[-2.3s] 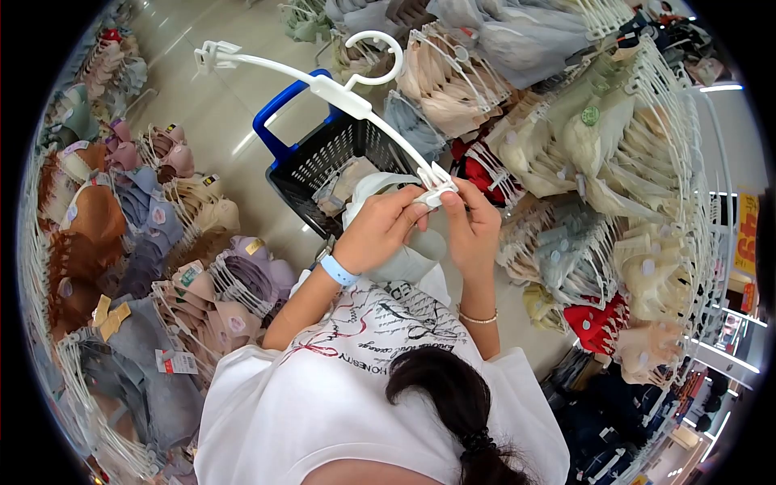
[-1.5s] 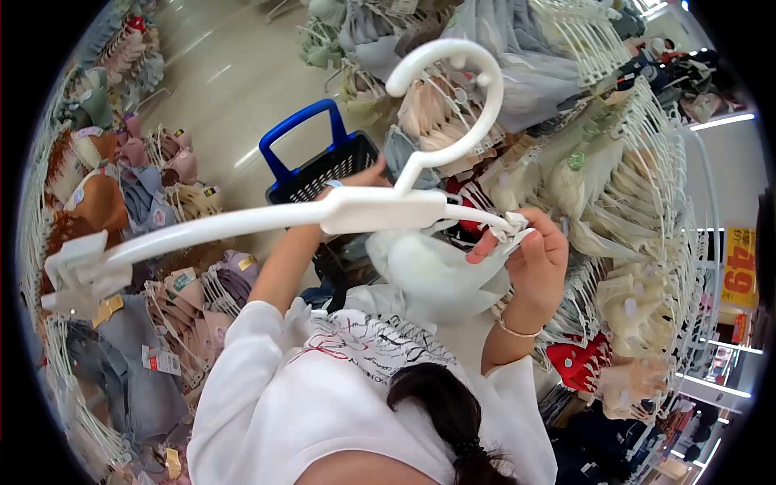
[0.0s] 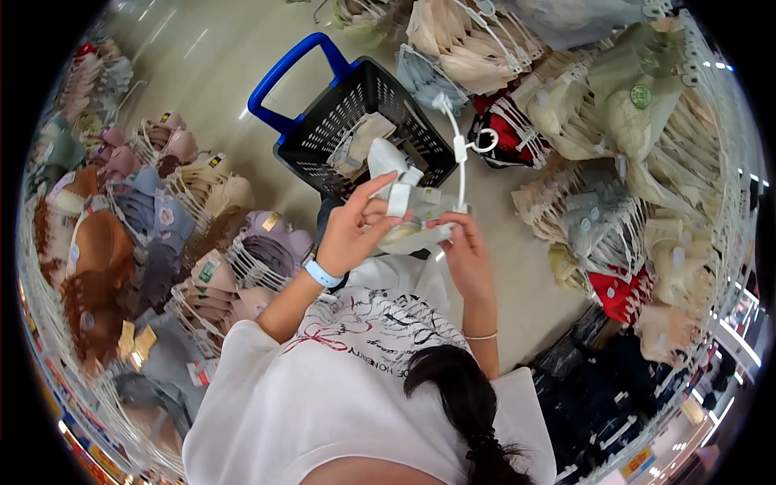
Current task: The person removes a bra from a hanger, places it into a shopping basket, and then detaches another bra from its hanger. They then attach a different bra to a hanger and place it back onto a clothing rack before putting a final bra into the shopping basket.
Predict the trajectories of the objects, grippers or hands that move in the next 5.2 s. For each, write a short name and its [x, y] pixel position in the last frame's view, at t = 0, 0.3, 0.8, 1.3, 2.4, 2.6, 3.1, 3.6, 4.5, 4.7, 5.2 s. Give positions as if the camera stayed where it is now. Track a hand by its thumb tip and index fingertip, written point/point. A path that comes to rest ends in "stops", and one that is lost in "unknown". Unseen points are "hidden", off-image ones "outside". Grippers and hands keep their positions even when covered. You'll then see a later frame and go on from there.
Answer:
white plastic clip hanger: [460, 148] [373, 138] [300, 104] [276, 103] [258, 87] [261, 50] outside outside hidden hidden hidden
pale mint bra: [406, 212] [320, 194] [263, 185] [257, 258] [285, 236] [273, 212] [175, 93] [135, 62] hidden hidden hidden
left hand: [394, 220]/[391, 174] [340, 230]/[355, 195] [260, 204]/[272, 196] [270, 265]/[290, 258] [285, 192]/[290, 177] [271, 162]/[274, 149] [179, 78]/[180, 71] [141, 51]/[136, 49] unknown
right hand: [452, 226]/[440, 216] [359, 219]/[356, 213] [300, 252]/[299, 242] [318, 257]/[322, 246] [307, 189]/[320, 181] [300, 157]/[314, 146] [190, 45]/[203, 44] [143, 34]/[155, 23] unknown

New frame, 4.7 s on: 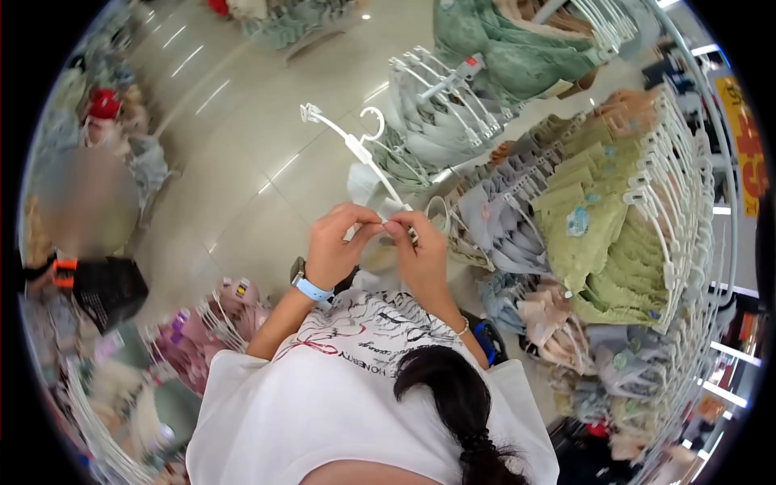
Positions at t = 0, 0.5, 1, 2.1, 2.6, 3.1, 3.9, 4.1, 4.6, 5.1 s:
white plastic clip hanger: [359, 149] [373, 97] [351, 84] [437, 139] [394, 128] [372, 95] [374, 95] [372, 97] [391, 119] [358, 109]
pale mint bra: [377, 212] [361, 143] [330, 134] [371, 138] [367, 135] [373, 59] [363, 61] [364, 61] [353, 100] [353, 112]
left hand: [378, 226]/[372, 220] [358, 148]/[362, 141] [328, 145]/[338, 158] [358, 71]/[367, 86] [363, 78]/[371, 81] [348, 107]/[360, 100] [349, 82]/[355, 61] [350, 85]/[358, 63] [344, 81]/[352, 75] [317, 59]/[327, 55]
right hand: [387, 228]/[391, 224] [359, 165]/[374, 152] [325, 161]/[341, 139] [438, 186]/[436, 180] [420, 184]/[417, 179] [342, 59]/[356, 44] [375, 75]/[380, 65] [374, 77]/[378, 70] [364, 106]/[401, 95] [404, 154]/[410, 151]

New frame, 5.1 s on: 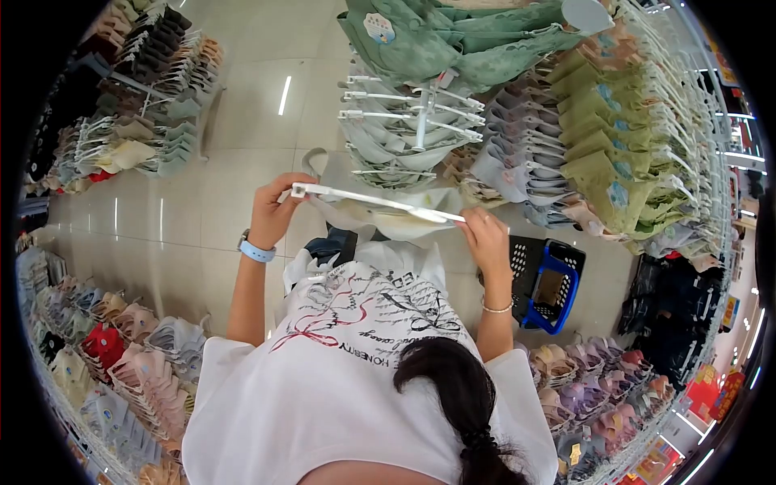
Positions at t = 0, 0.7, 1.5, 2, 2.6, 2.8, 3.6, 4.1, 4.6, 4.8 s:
white plastic clip hanger: [378, 201] [398, 241] [453, 124] [420, 148] [417, 151] [414, 124] [417, 129] [417, 129] [417, 129] hidden
pale mint bra: [386, 216] [395, 231] [359, 217] [370, 204] [387, 203] [387, 188] [410, 150] stops
left hand: [304, 194]/[311, 183] [240, 149]/[268, 146] [325, 174]/[374, 172] [310, 187]/[342, 183] [332, 205]/[342, 209] [328, 195]/[338, 199] [376, 178]/[381, 182] [411, 249]/[409, 252] [476, 291]/[473, 293] [510, 307]/[507, 308]
right hand: [460, 221]/[464, 215] [487, 257]/[496, 254] [506, 182]/[489, 189] [478, 185]/[472, 182] [463, 171]/[463, 165] [455, 144]/[457, 139] [467, 161]/[498, 156] [452, 333]/[456, 330] [473, 361]/[473, 359] [507, 349]/[508, 346]

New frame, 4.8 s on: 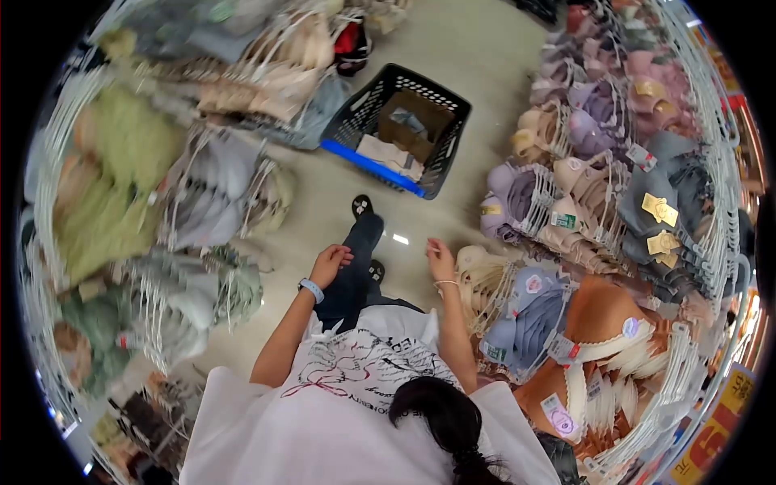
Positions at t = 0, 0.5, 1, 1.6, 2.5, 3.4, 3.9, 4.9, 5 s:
gray-green textured bra: [409, 120] [409, 120] [409, 120] [405, 131] [436, 89] [482, 73] [478, 71] [520, 21] [519, 19]
left hand: [343, 250]/[348, 250] [394, 146]/[392, 145] [387, 143]/[389, 140] [384, 143]/[384, 141] [395, 81]/[406, 73] [475, 87]/[465, 85] [473, 83]/[458, 78] [465, 53]/[439, 36] [505, 37]/[491, 20]
right hand: [427, 246]/[428, 239] [444, 186]/[444, 185] [428, 117]/[426, 117] [424, 135]/[424, 134] [475, 126]/[463, 124] [505, 59]/[492, 60] [515, 56]/[493, 58] [544, 6]/[544, 14] [536, 7]/[536, 16]

